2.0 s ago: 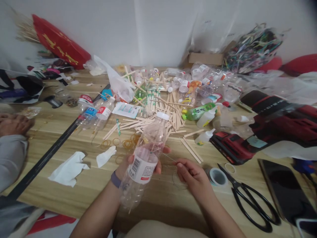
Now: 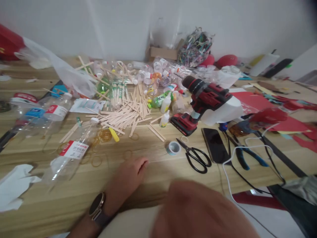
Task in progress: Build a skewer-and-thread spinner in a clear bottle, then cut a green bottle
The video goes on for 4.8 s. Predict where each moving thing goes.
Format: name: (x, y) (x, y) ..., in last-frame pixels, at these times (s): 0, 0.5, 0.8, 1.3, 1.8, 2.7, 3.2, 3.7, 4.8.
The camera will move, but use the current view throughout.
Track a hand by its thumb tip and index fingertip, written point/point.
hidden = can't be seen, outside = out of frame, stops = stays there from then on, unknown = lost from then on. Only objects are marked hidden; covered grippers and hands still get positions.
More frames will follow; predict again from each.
black scissors: (194, 155) (194, 155) (194, 155) (194, 155) (194, 155) (194, 155) (191, 157) hidden (187, 160)
grey thread spool: (174, 147) (174, 147) (173, 147) (171, 147) (178, 143) (169, 144) (170, 145) (168, 146) (174, 140)
left hand: (146, 162)/(149, 166) (145, 163)/(147, 165) (142, 163)/(145, 165) (130, 165)/(133, 167) unknown

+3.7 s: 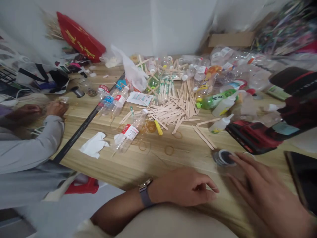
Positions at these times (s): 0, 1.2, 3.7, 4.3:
black scissors: hidden (265, 188) hidden (227, 191)
grey thread spool: (224, 158) (237, 154) stops
left hand: (218, 201)/(217, 195) (168, 184)/(172, 195) (198, 159)/(196, 167) (200, 162)/(197, 169)
right hand: (227, 176)/(222, 161) (194, 177)/(180, 173) unknown

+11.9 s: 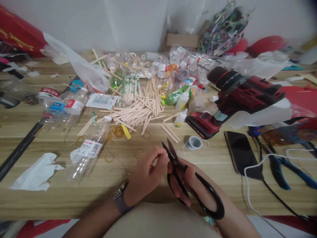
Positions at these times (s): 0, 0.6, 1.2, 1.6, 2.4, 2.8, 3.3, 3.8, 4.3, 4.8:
black scissors: (184, 177) (188, 184) (203, 169) (199, 169) stops
small white plastic ring: (205, 143) (205, 143) (205, 143) (205, 143) (195, 144) (158, 148) (156, 147) (156, 148) (157, 148) (158, 150)
left hand: (166, 154)/(169, 163) (167, 159)/(165, 174) (146, 137)/(147, 143) (139, 142)/(141, 149) (159, 152)/(158, 161) (159, 151)/(159, 157) (157, 147)/(157, 155) (157, 147)/(157, 155) (158, 148)/(158, 156) (161, 154)/(161, 160)
right hand: (188, 167)/(169, 176) (203, 174)/(169, 180) (199, 171)/(190, 159) (205, 156)/(201, 153) (195, 150)/(195, 150) (162, 152)/(161, 157) (160, 153)/(159, 153) (159, 153)/(158, 152) (161, 153)/(159, 153) (163, 155)/(162, 157)

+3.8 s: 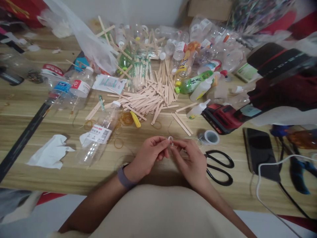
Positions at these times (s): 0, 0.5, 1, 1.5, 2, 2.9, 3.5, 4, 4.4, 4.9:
small white plastic ring: (171, 140) (171, 141) (173, 143) (174, 144) (174, 145) (175, 146) (172, 146) (172, 145) (175, 148) (175, 153)
left hand: (172, 139)/(169, 148) (173, 140)/(171, 149) (174, 146)/(173, 153) (170, 146)/(171, 150) (174, 145)/(175, 149) (172, 142)/(171, 147) (173, 138)/(168, 144) (173, 139)/(168, 145) (174, 141)/(168, 150) (174, 154)/(174, 158)
right hand: (173, 146)/(171, 144) (175, 146)/(173, 146) (177, 147)/(175, 150) (180, 147)/(180, 150) (178, 150)/(177, 153) (174, 148)/(173, 142) (176, 151)/(173, 142) (179, 150)/(171, 148) (179, 152)/(169, 146) (176, 154)/(164, 147)

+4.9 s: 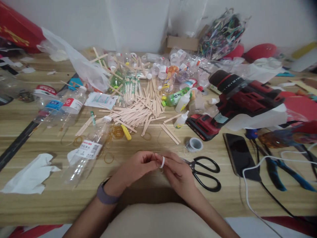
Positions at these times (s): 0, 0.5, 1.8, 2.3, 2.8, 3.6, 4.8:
left hand: (161, 162)/(162, 168) (163, 165)/(155, 171) (165, 166)/(163, 163) (160, 160)/(160, 162) (157, 157)/(159, 156) (153, 164)/(158, 167) (156, 168)/(159, 167)
right hand: (164, 163)/(151, 157) (164, 162)/(154, 162) (166, 162)/(167, 166) (169, 164)/(170, 169) (170, 161)/(172, 165) (164, 167)/(169, 174) (167, 183)/(164, 186)

